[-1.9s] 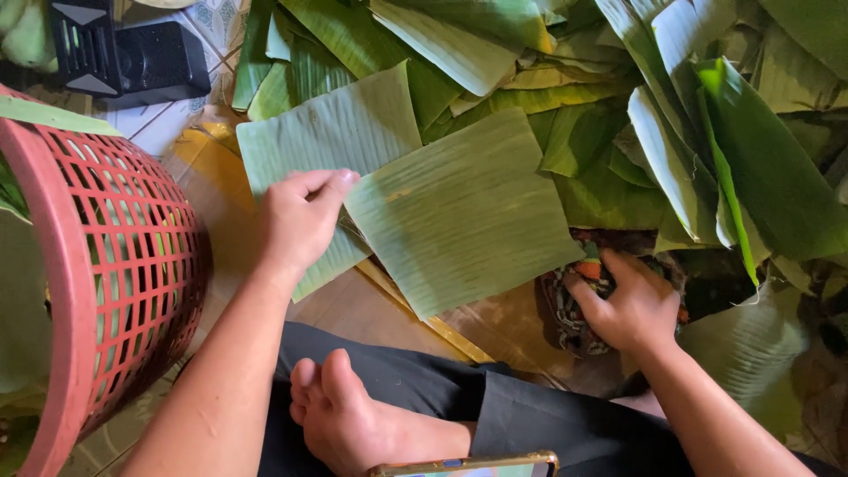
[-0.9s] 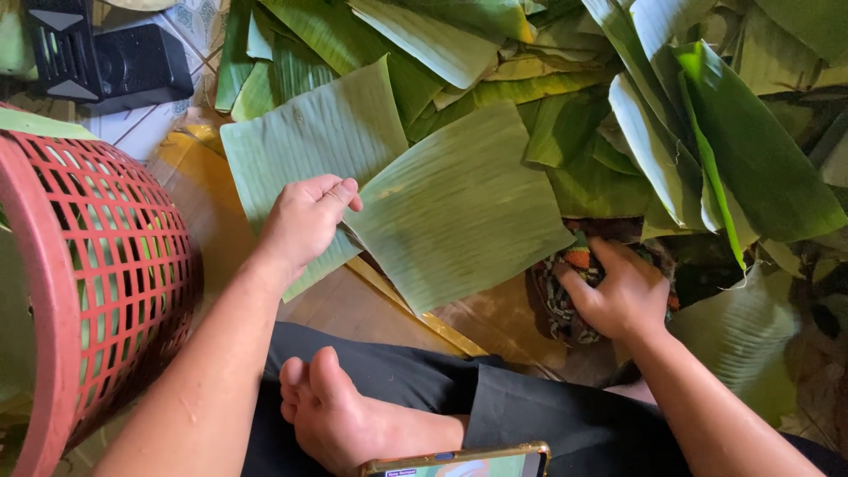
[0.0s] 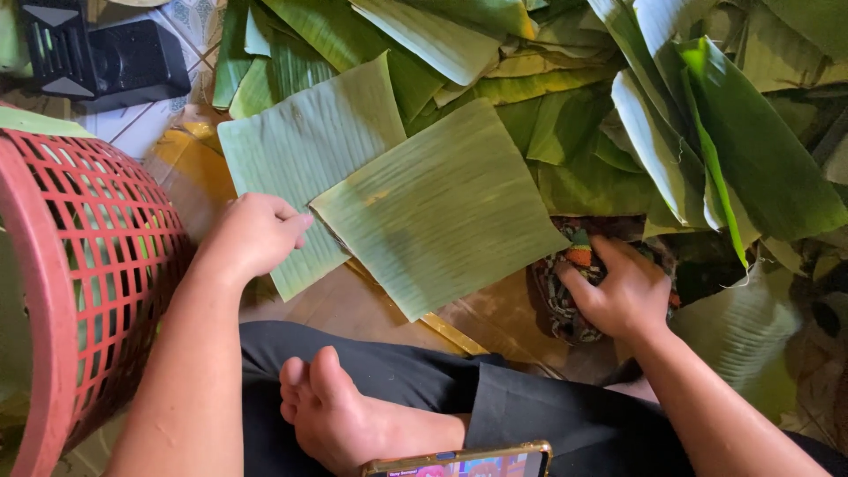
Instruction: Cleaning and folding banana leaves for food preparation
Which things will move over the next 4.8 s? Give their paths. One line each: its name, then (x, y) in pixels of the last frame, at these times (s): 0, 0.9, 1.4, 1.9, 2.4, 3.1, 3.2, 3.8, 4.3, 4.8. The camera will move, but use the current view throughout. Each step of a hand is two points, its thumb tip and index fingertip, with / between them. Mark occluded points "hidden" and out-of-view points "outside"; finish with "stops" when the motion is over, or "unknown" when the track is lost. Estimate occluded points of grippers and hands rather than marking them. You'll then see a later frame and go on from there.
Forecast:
square-cut banana leaf piece: (440, 209) (445, 203) (466, 214) (466, 212) (469, 206) (471, 213) (471, 215) (458, 223) (470, 224) (456, 207)
multicolored patterned cloth: (596, 282) (596, 282) (596, 282) (596, 282) (596, 282) (608, 282) (609, 275) (527, 220) (530, 223) (534, 222)
thin leaf fiber strip: hidden hidden hidden hidden hidden hidden hidden (343, 278) (347, 278) (344, 305)
left hand: (295, 225)/(300, 243) (316, 192)/(315, 186) (350, 227)/(353, 230) (340, 233)/(332, 249) (339, 240)/(337, 259) (343, 239)/(347, 243) (343, 237)/(342, 237) (321, 245)/(334, 277) (296, 259)/(313, 288) (227, 303)/(248, 319)
right hand: (560, 272)/(594, 239) (559, 268)/(594, 237) (557, 270)/(589, 239) (557, 268)/(592, 235) (558, 262)/(595, 232) (566, 272)/(597, 243) (609, 257)/(619, 248) (472, 227)/(494, 194) (471, 218)/(501, 192) (477, 218)/(497, 188)

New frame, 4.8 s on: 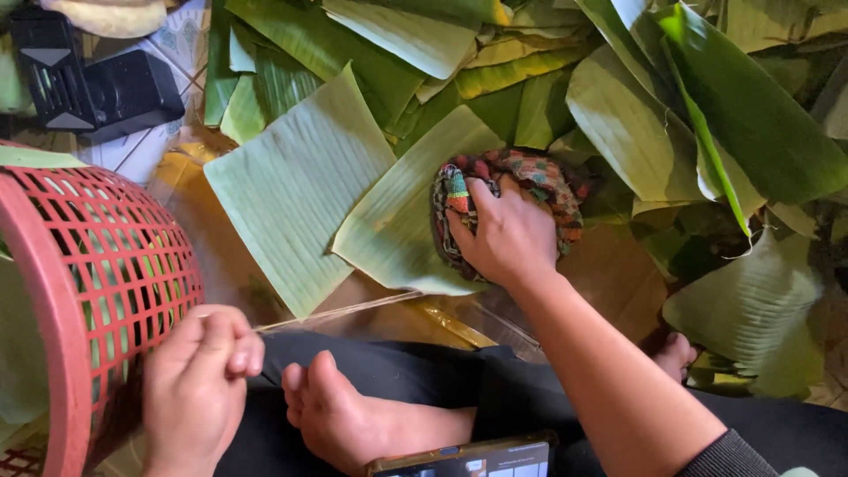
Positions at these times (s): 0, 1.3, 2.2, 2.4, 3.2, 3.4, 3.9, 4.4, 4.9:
multicolored patterned cloth: (507, 212) (605, 319) (599, 309) stops
thin leaf fiber strip: (334, 311) (294, 159) (277, 176) (301, 165) (303, 224) (304, 239) (274, 172) (248, 170) (255, 123)
left hand: (221, 319)/(242, 333) (315, 208)/(322, 203) (291, 194)/(271, 177) (318, 211)/(320, 193) (327, 213)/(314, 217) (288, 213)/(296, 216) (282, 209)/(268, 201) (291, 209)/(288, 209) (264, 182)/(275, 174)
right hand: (456, 214)/(472, 183) (570, 309)/(592, 279) (561, 299)/(595, 271) (562, 299)/(594, 272) (571, 307)/(606, 296) (563, 354)/(577, 294) (506, 429)/(496, 403) (507, 432)/(500, 400) (569, 337)/(591, 268)

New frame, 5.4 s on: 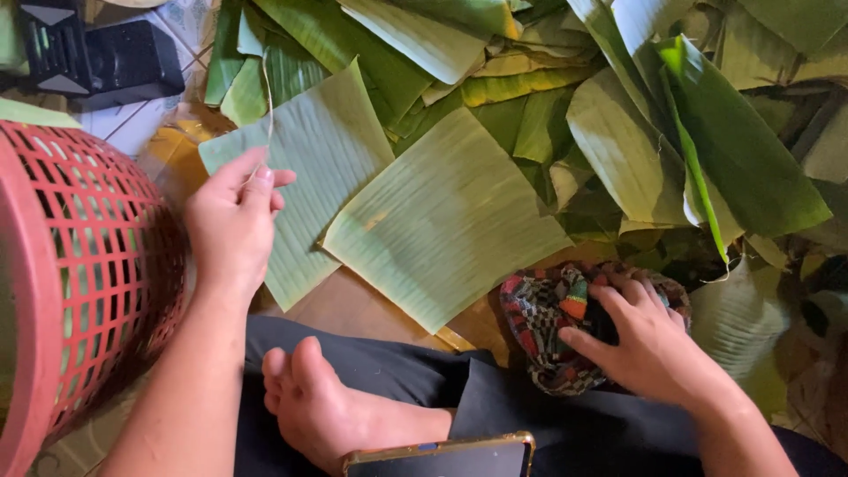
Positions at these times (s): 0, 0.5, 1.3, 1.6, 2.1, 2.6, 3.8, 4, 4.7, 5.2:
thin leaf fiber strip: (269, 117) (298, 152) (341, 207) (362, 218) (347, 179) (385, 216) (366, 201) (362, 197) (376, 194) (327, 151)
left hand: (264, 178)/(266, 152) (313, 185)/(324, 177) (303, 202)/(307, 178) (331, 202)/(328, 209) (336, 207)/(337, 200) (330, 225)/(351, 210) (340, 217)/(345, 216) (333, 211)/(337, 202) (338, 210)/(340, 207) (320, 199)/(315, 177)
right hand: (567, 339)/(597, 289) (538, 457)/(570, 400) (520, 449)/(517, 435) (518, 446)/(511, 425) (623, 332)/(649, 258) (556, 341)/(570, 288) (562, 338)/(577, 291) (561, 340)/(576, 291) (566, 340)/(579, 296) (567, 338)/(578, 299)

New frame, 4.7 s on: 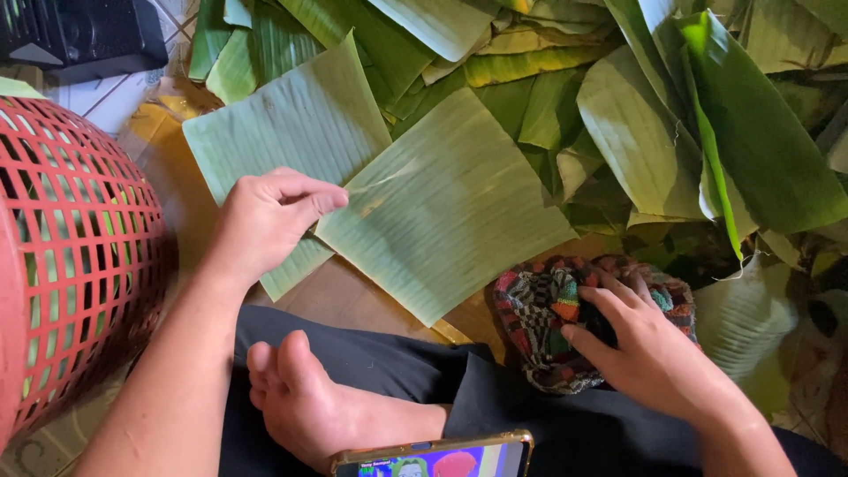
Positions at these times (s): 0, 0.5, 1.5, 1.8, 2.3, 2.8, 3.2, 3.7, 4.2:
thin leaf fiber strip: (378, 183) (326, 136) (317, 138) (308, 148) (291, 140) (271, 132) (282, 137) (264, 153) (305, 158)
left hand: (337, 199)/(339, 196) (318, 186)/(313, 163) (300, 184)/(315, 160) (326, 194)/(321, 172) (303, 160)/(305, 161) (305, 158)/(314, 163) (310, 167)/(310, 166) (311, 173)/(321, 171) (320, 177)/(330, 190)

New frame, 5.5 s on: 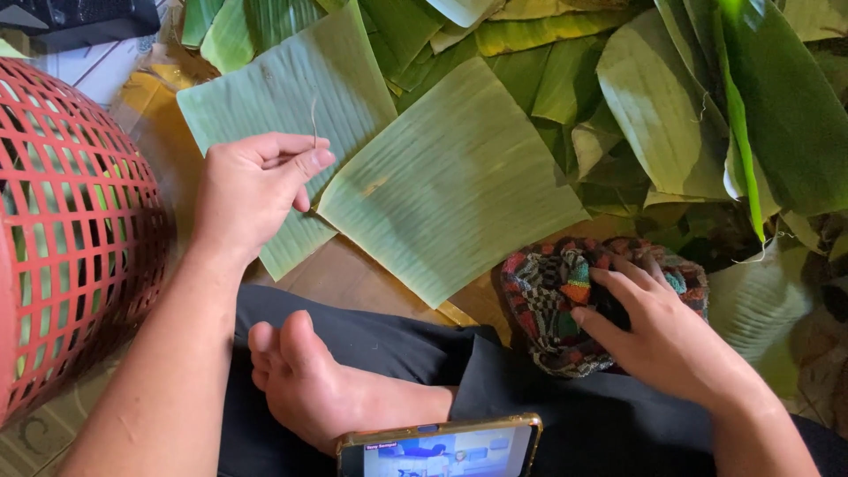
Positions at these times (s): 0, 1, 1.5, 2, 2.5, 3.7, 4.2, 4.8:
thin leaf fiber strip: (314, 122) (322, 121) (326, 121) (347, 144) (343, 136) hidden (319, 135) hidden
left hand: (324, 159)/(327, 150) (319, 149)/(331, 150) (317, 157)/(312, 123) (336, 182)/(331, 176) (335, 175)/(348, 178) (343, 171)/(345, 169) (332, 161)/(342, 163) (345, 176)/(345, 172)

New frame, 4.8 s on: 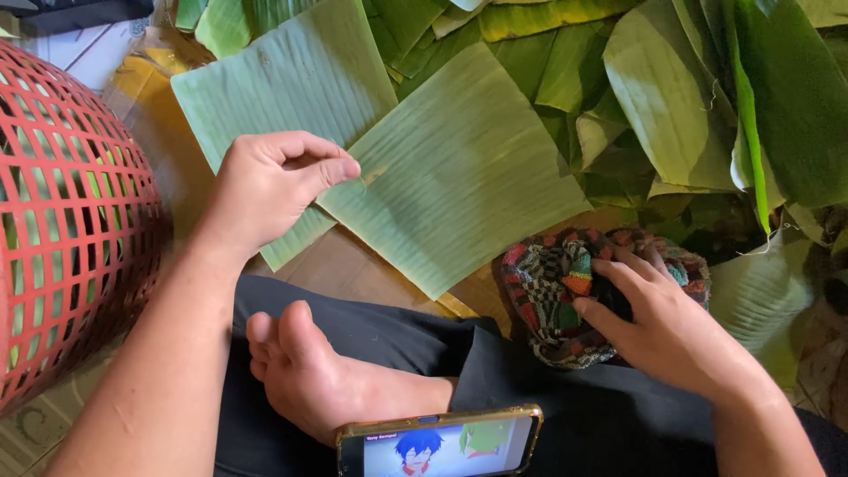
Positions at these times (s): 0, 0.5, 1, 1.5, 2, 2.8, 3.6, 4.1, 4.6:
left hand: (350, 168)/(350, 164) (340, 161)/(345, 156) (347, 177)/(340, 170) (330, 163)/(342, 152) (310, 156)/(329, 154) (313, 151)/(322, 157) (336, 168)/(339, 161) (337, 172)/(341, 166) (332, 185)/(340, 147)
right hand: (585, 313)/(598, 266) (584, 310)/(597, 268) (584, 310)/(596, 268) (583, 309)/(597, 264) (581, 307)/(596, 263) (584, 304)/(599, 263) (585, 308)/(600, 266) (585, 307)/(599, 265) (588, 307)/(603, 249)

